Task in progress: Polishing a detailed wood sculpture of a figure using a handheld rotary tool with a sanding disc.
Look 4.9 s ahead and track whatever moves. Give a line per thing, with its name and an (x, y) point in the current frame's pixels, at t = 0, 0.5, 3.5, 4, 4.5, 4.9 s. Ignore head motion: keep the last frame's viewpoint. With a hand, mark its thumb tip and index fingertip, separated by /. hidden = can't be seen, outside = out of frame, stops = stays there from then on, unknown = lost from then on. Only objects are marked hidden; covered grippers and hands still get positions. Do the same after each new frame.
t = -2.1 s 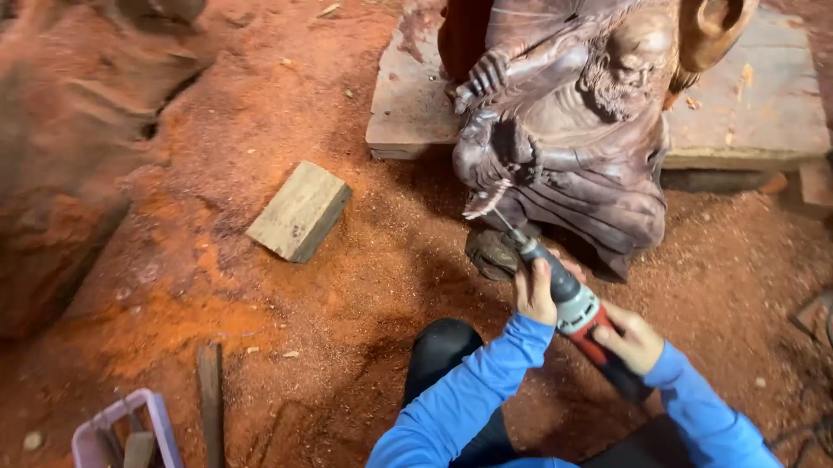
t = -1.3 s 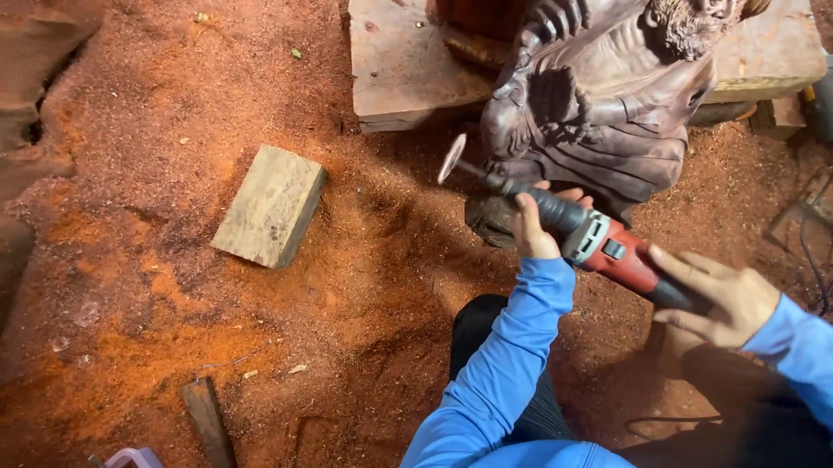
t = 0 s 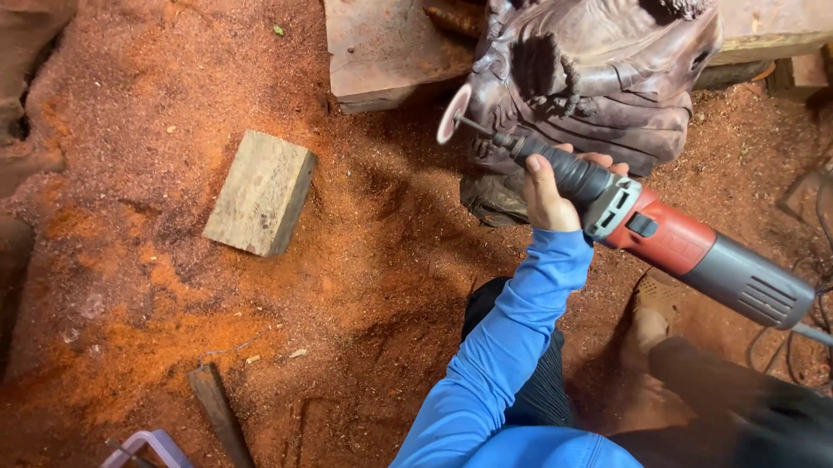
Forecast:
red and black rotary grinder with sanding disc: (644, 225) (694, 212) hidden hidden hidden (603, 277)
left hand: (532, 153)/(571, 141) (573, 137)/(608, 129) unknown

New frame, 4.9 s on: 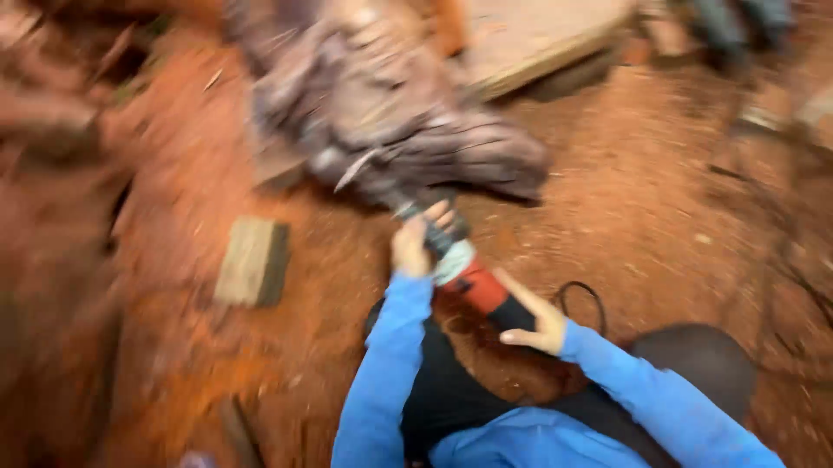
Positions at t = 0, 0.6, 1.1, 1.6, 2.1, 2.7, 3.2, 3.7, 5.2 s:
red and black rotary grinder with sanding disc: (466, 276) (444, 240) (446, 243) (444, 246) (433, 219) (442, 186) (444, 198) (445, 191) (522, 144)
left hand: (419, 216)/(429, 209) (409, 162)/(409, 162) (413, 168)/(411, 157) (415, 173)/(406, 157) (384, 147)/(405, 140) (388, 111)/(401, 109) (389, 128)/(398, 123) (397, 108)/(411, 108) (463, 56)/(468, 71)
right hand: (501, 336)/(499, 273) (464, 306)/(474, 238) (464, 307)/(475, 240) (456, 312)/(469, 248) (456, 286)/(458, 214) (463, 257)/(463, 181) (474, 269)/(469, 193) (470, 270)/(475, 191) (574, 247)/(575, 148)

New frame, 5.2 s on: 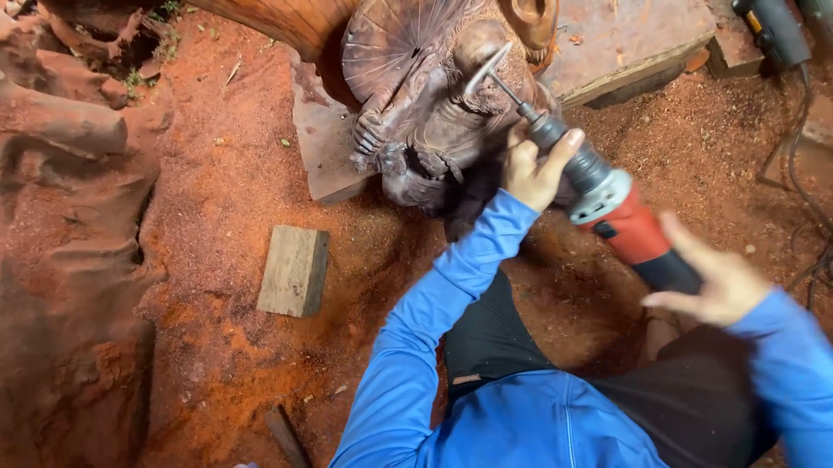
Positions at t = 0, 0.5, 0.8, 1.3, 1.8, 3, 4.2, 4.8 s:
red and black rotary grinder with sanding disc: (618, 218) (678, 81) (683, 35) (649, 33) (655, 33) (658, 151) (636, 175) (621, 181)
left hand: (574, 142)/(565, 143) (567, 119)/(577, 97) (575, 87)/(583, 81) (571, 76)/(563, 79) (576, 77)/(568, 82) (604, 88)/(561, 97) (598, 64)/(570, 64) (543, 94)/(535, 70)
right hand: (658, 311)/(666, 219) (825, 12)/outside unknown

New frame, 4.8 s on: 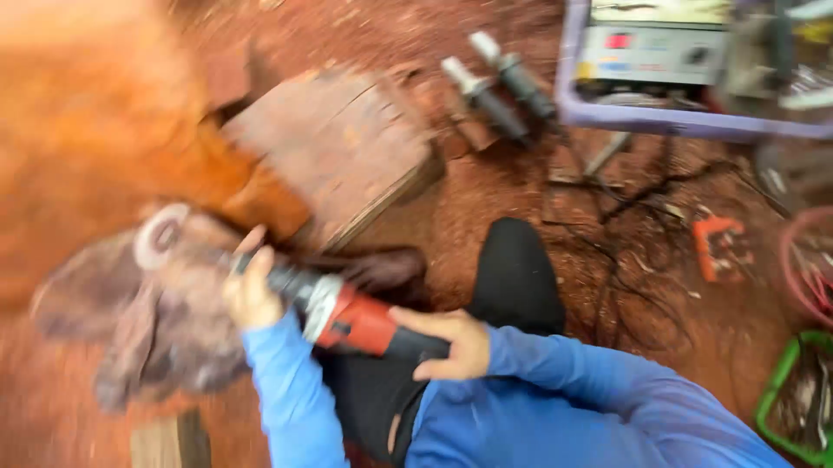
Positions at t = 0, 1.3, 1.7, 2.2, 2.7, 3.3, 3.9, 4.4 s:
red and black rotary grinder with sanding disc: (346, 320) (358, 325) (360, 326) (358, 322) (397, 311) (362, 301) stops
left hand: (263, 261)/(260, 235) (263, 270)/(263, 241) (266, 271)/(259, 238) (265, 267)/(258, 235) (343, 227)/(321, 217) (293, 226)/(281, 214) (291, 226)/(270, 208) (287, 239)/(282, 218)
right hand: (423, 376)/(398, 316) (446, 387)/(418, 324) (448, 391)/(419, 325) (443, 386)/(414, 320) (450, 381)/(432, 300) (426, 376)/(399, 295) (433, 370)/(402, 291) (439, 369)/(404, 291)

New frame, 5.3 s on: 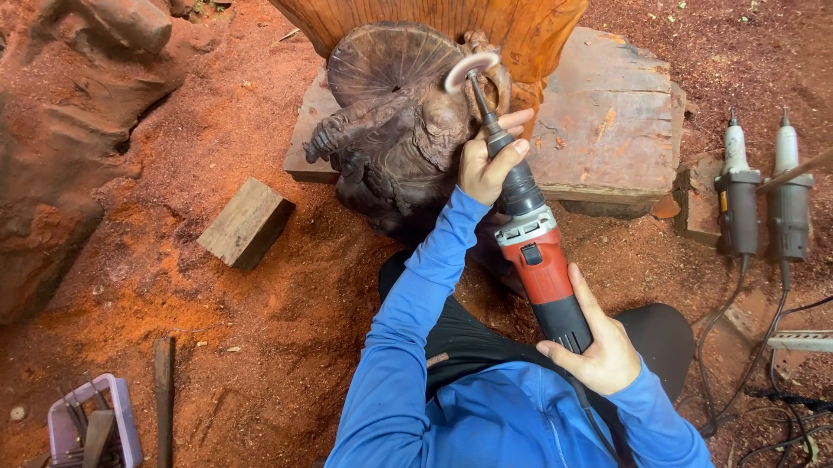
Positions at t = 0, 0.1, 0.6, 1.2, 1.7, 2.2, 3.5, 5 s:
red and black rotary grinder with sanding disc: (532, 250) (534, 253) (549, 266) (543, 249) (529, 246) (497, 237) (454, 243) (435, 242)
left hand: (521, 150)/(526, 119) (521, 154)/(525, 119) (565, 164)/(551, 167) (557, 144)/(542, 129) (540, 140)/(540, 130) (491, 128)/(493, 139) (474, 133)/(471, 160) (426, 147)/(432, 151)
right hand: (548, 354)/(575, 269) (550, 358)/(578, 272) (537, 368)/(578, 289) (531, 353)/(572, 272) (527, 344)/(567, 262) (500, 335)/(531, 248) (449, 343)/(486, 265) (442, 339)/(466, 259)

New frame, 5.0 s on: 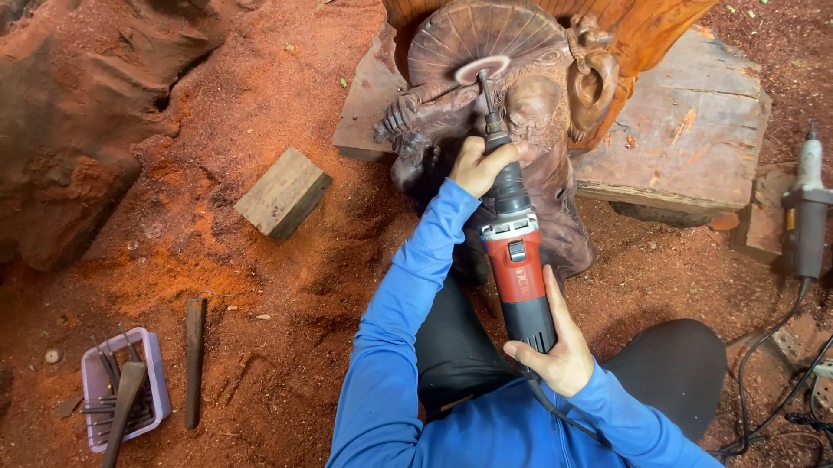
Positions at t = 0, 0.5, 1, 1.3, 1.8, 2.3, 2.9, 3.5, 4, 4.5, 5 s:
left hand: (519, 148)/(519, 151) (518, 142)/(513, 141) (521, 153)/(532, 151) (523, 159)/(537, 152) (520, 150)/(530, 153) (525, 148)/(529, 156) (512, 154)/(498, 158) (511, 155)/(503, 159) (510, 151)/(495, 161) (509, 157)/(498, 159) (511, 153)/(496, 149)
right hand: (512, 351)/(546, 272) (512, 350)/(546, 268) (517, 359)/(550, 277) (523, 364)/(555, 279) (526, 362)/(556, 276) (521, 358)/(558, 267) (541, 357)/(564, 264) (548, 359)/(568, 264) (552, 354)/(564, 262) (558, 352)/(568, 260) (547, 349)/(563, 260)

